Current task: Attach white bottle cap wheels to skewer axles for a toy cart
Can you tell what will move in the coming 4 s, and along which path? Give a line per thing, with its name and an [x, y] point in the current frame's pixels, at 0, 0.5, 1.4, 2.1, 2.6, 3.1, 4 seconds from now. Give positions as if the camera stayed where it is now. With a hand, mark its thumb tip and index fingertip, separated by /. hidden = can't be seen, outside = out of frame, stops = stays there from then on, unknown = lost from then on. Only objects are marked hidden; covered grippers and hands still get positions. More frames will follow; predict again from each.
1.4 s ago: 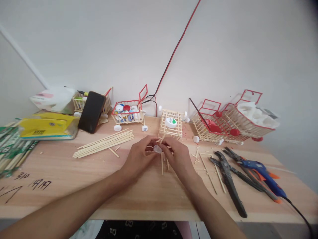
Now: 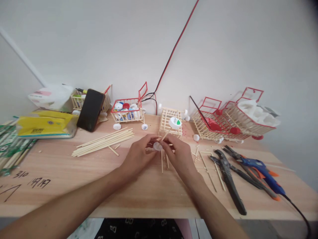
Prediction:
skewer axle with green-logo white cap wheel: [168, 131] [166, 134] [164, 136] [162, 139] [165, 137] [161, 140] [161, 141]
plain white bottle cap: [158, 146] [156, 149] [155, 153] [155, 154] [155, 151] [154, 153] [154, 154]
left hand: [156, 151]/[161, 139] [158, 152]/[164, 145] [159, 155]/[158, 152] [157, 157]/[156, 154] [156, 154]/[157, 151] [157, 155]/[154, 155] [149, 154]/[151, 148]
right hand: [162, 142]/[160, 145] [161, 145]/[160, 148] [161, 146]/[160, 150] [159, 147]/[160, 152] [161, 146]/[161, 150] [158, 148]/[158, 151] [157, 147]/[157, 152]

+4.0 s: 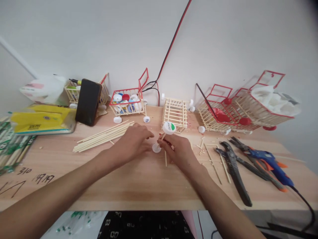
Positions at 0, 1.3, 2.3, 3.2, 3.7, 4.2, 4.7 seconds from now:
skewer axle with green-logo white cap wheel: [164, 135] [164, 138] [164, 136] [170, 137] stops
left hand: [152, 148]/[153, 142] [152, 149]/[153, 148] [155, 150]/[152, 150] [158, 153]/[159, 149] [155, 150]/[155, 149] [145, 133]/[146, 137] [145, 131]/[147, 133]
right hand: [160, 141]/[160, 146] [157, 143]/[156, 147] [157, 142]/[157, 147] [161, 143]/[165, 151] [161, 144]/[163, 151] [161, 145]/[160, 148] [162, 145]/[161, 149]

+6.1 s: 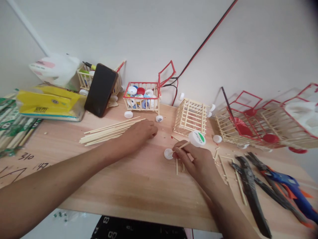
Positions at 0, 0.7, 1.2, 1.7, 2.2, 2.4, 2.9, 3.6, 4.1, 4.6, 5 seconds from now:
skewer axle with green-logo white cap wheel: [187, 143] [185, 143] [186, 144] [186, 143] [186, 144] [186, 144] [193, 143] [191, 145] [191, 147] [192, 147] [200, 145]
left hand: [153, 134]/[152, 139] [152, 130]/[152, 134] [150, 130]/[148, 135] [157, 146]/[152, 144] [170, 158]/[167, 155] [169, 158]/[168, 153] [168, 155]/[172, 153] [169, 155]/[170, 153] [169, 156]/[167, 150] [170, 155]/[168, 150] [174, 156]/[174, 151]

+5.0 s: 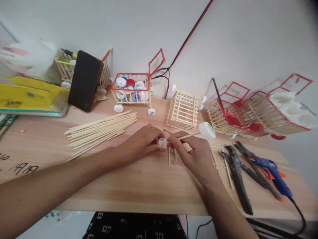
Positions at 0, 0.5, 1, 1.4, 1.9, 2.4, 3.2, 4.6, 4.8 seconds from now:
skewer axle with green-logo white cap wheel: [190, 135] [195, 137] [197, 136] [196, 134] [193, 132] [195, 132] [201, 133] [196, 132] [196, 132]
plain white bottle cap: [162, 143] [162, 140] [163, 139] [163, 140] [163, 142] [163, 140] [164, 136] [163, 139] [163, 139]
left hand: [166, 148]/[166, 143] [165, 149]/[168, 137] [165, 146]/[168, 137] [166, 146]/[170, 140] [165, 149]/[171, 139] [165, 147]/[170, 136] stops
right hand: [172, 140]/[169, 144] [175, 138]/[169, 142] [175, 137]/[170, 141] [175, 137]/[171, 143] [172, 138]/[168, 140] [174, 137]/[168, 137] [177, 134]/[169, 135] [174, 137]/[170, 140] [174, 136]/[170, 141]

